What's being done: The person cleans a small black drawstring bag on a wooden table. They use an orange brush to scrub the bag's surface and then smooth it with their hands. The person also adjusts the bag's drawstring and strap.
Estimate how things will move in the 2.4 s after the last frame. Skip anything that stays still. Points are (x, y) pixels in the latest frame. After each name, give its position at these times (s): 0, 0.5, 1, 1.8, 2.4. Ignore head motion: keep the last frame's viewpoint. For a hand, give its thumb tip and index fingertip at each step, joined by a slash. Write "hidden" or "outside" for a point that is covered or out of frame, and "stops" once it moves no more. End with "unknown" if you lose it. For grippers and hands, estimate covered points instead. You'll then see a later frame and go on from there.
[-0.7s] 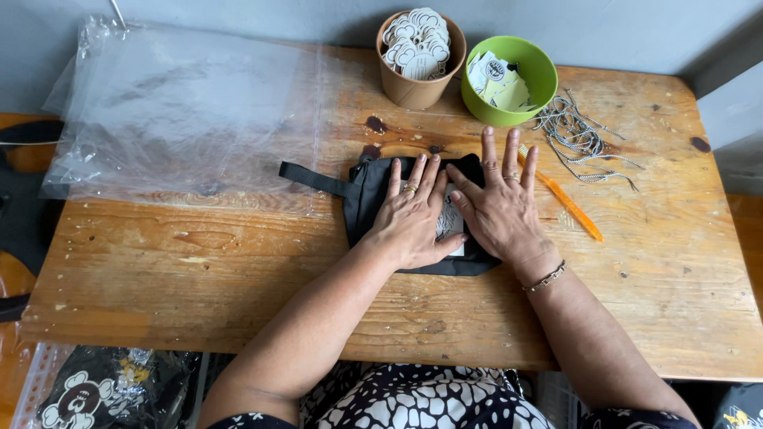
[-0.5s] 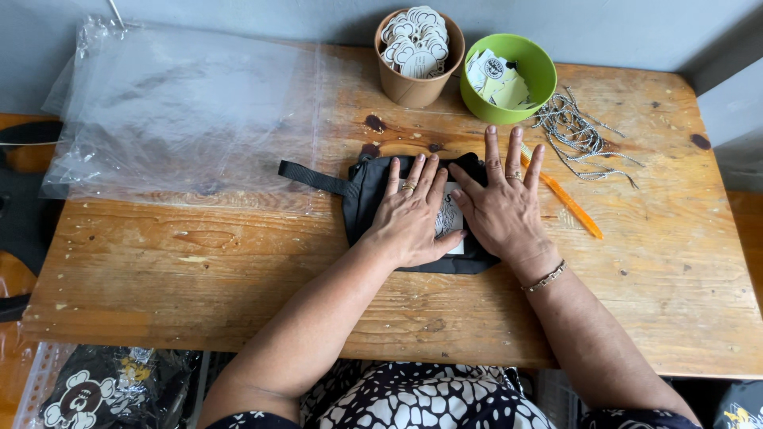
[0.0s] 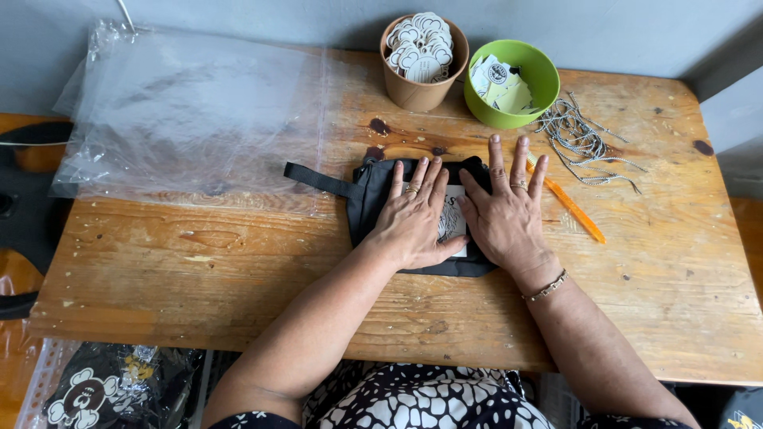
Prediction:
left hand: (468, 240)/(443, 173) (467, 244)/(444, 169) (458, 212)/(435, 159) (446, 201)/(421, 162) (440, 202)/(422, 162)
right hand: (457, 201)/(456, 172) (460, 210)/(459, 185) (463, 212)/(462, 187) (451, 215)/(453, 190) (440, 231)/(445, 193)

